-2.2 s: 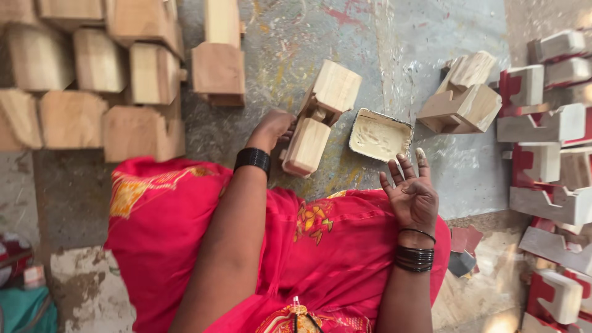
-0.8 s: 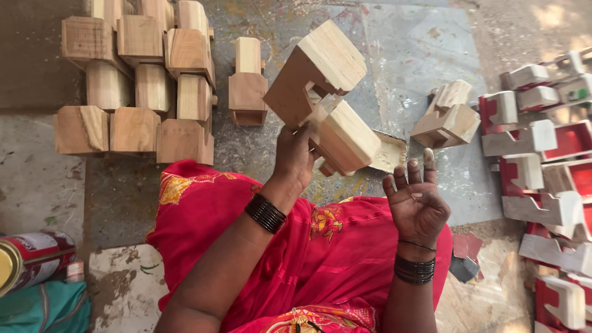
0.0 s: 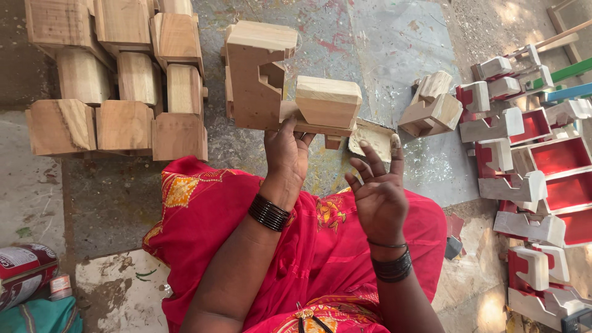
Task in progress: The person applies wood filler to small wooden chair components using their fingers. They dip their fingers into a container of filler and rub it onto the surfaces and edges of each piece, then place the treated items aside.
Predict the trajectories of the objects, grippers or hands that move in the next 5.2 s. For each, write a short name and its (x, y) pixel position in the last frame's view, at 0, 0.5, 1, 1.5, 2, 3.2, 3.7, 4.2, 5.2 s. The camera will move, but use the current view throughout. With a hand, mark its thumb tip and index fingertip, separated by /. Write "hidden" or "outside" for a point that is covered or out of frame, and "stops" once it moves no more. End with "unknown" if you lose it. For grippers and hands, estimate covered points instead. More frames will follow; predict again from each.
unpainted wooden toy truck body: (287, 88) (279, 88) (285, 88) (283, 89) (284, 90) (283, 91) (285, 93) (287, 91) (219, 149)
left hand: (292, 118)/(287, 107) (286, 117)/(272, 105) (294, 121)/(263, 110) (294, 121)/(265, 112) (294, 124)/(262, 115) (292, 123)/(264, 115) (294, 124)/(265, 116) (296, 124)/(267, 114) (252, 163)/(259, 154)
right hand: (374, 184)/(393, 137) (345, 177)/(385, 126) (333, 171)/(362, 122) (351, 149)/(339, 112) (335, 173)/(337, 134) (352, 159)/(337, 133) (342, 169)/(341, 139) (341, 163)/(333, 138) (378, 213)/(373, 179)

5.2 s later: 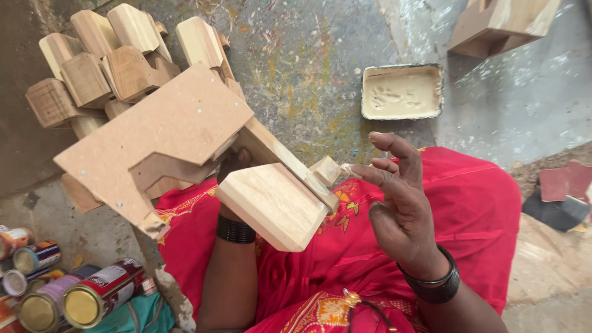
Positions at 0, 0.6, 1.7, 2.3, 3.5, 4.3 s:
unpainted wooden toy truck body: (204, 157) (223, 153) (247, 120) (259, 107) (299, 110) (296, 105)
left hand: (243, 159)/(253, 145) (251, 156)/(262, 141) (261, 132)/(275, 115) (262, 122)/(271, 99) (290, 135)/(308, 124) (291, 126)/(309, 116)
right hand: (379, 208)/(351, 172) (366, 196)/(339, 181) (389, 174)/(371, 160) (428, 141)/(415, 111) (420, 86)/(422, 67) (419, 89)/(414, 68)

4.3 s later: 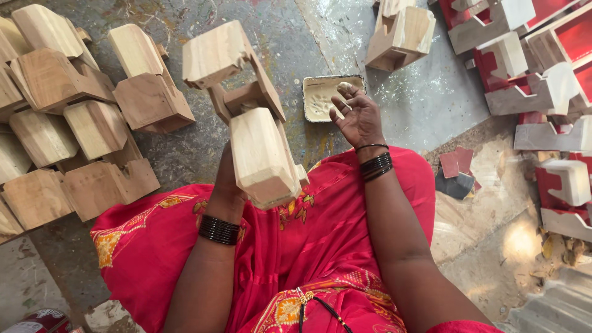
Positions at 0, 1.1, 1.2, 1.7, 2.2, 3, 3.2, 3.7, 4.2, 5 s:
unpainted wooden toy truck body: (246, 116) (264, 116) (263, 117) (260, 115) (263, 111) (268, 105) (266, 109) (273, 119) (287, 127) (293, 140)
left hand: (243, 135)/(259, 125) (264, 133)/(283, 125) stops
right hand: (350, 99)/(343, 83) (278, 123)/(261, 62) (276, 123)/(260, 65) (272, 110)/(253, 54) (345, 58)/(285, 65) (357, 43)/(319, 31) (409, 44)/(359, 56) (287, 132)/(271, 90) (304, 181)/(290, 134) (336, 155)/(288, 103)

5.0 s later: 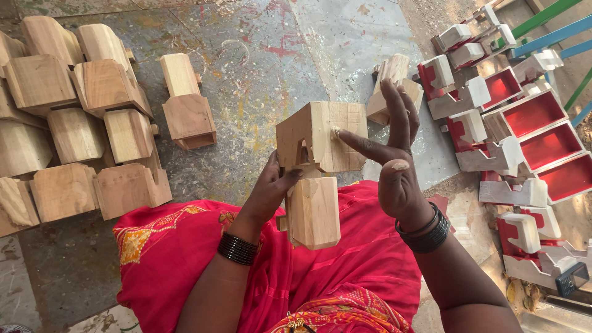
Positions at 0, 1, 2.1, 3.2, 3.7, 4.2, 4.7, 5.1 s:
unpainted wooden toy truck body: (317, 168) (318, 167) (318, 167) (316, 160) (318, 163) (316, 160) (315, 160) (301, 145)
left hand: (299, 171)/(297, 148) (300, 170)/(297, 147) (300, 170)/(298, 145) (298, 165)/(295, 147) (301, 167)/(296, 145) (297, 166)/(295, 145) (296, 166)/(295, 146) (284, 161)/(279, 142)
right hand: (395, 166)/(341, 133) (390, 134)/(341, 113) (388, 124)/(336, 104) (360, 201)/(341, 148) (383, 192)/(347, 147) (387, 145)/(334, 132) (387, 154)/(341, 133) (351, 131)/(346, 136)

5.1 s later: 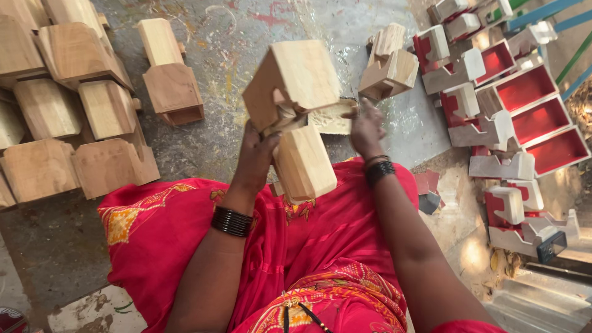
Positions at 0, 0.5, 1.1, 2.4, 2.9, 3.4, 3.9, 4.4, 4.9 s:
left hand: (277, 136)/(271, 116) (274, 134)/(267, 114) (284, 132)/(274, 111) (286, 130)/(271, 117) stops
right hand: (345, 105)/(340, 111) (354, 89)/(341, 88) (393, 145)/(333, 104) (356, 93)/(328, 89) (333, 138)/(322, 86) (330, 119)/(325, 80) (336, 112)/(327, 80) (341, 108)/(330, 74) (326, 109)/(320, 78)

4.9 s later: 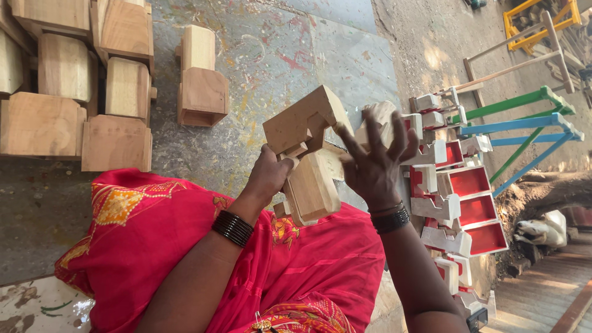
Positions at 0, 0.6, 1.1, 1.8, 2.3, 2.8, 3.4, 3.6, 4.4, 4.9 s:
unpainted wooden toy truck body: (307, 152) (307, 152) (312, 177) (308, 179) (279, 161) (274, 164) (300, 190) (299, 186) (282, 163) (281, 144)
left hand: (290, 161)/(278, 151) (290, 163)/(287, 146) (298, 172)/(299, 151) (296, 173)/(298, 155) (273, 171)/(280, 166) (264, 177)/(272, 170) (285, 194)/(292, 188) (287, 198)/(294, 192) (234, 156)/(242, 144) (250, 162)/(255, 151)
right hand: (343, 154)/(341, 127) (359, 167)/(354, 134) (429, 147)/(365, 118) (475, 214)/(416, 196) (373, 165)/(359, 152) (347, 163)/(334, 146) (358, 185)/(331, 140) (346, 177)/(322, 143) (326, 166)/(311, 158) (323, 160)/(297, 150)

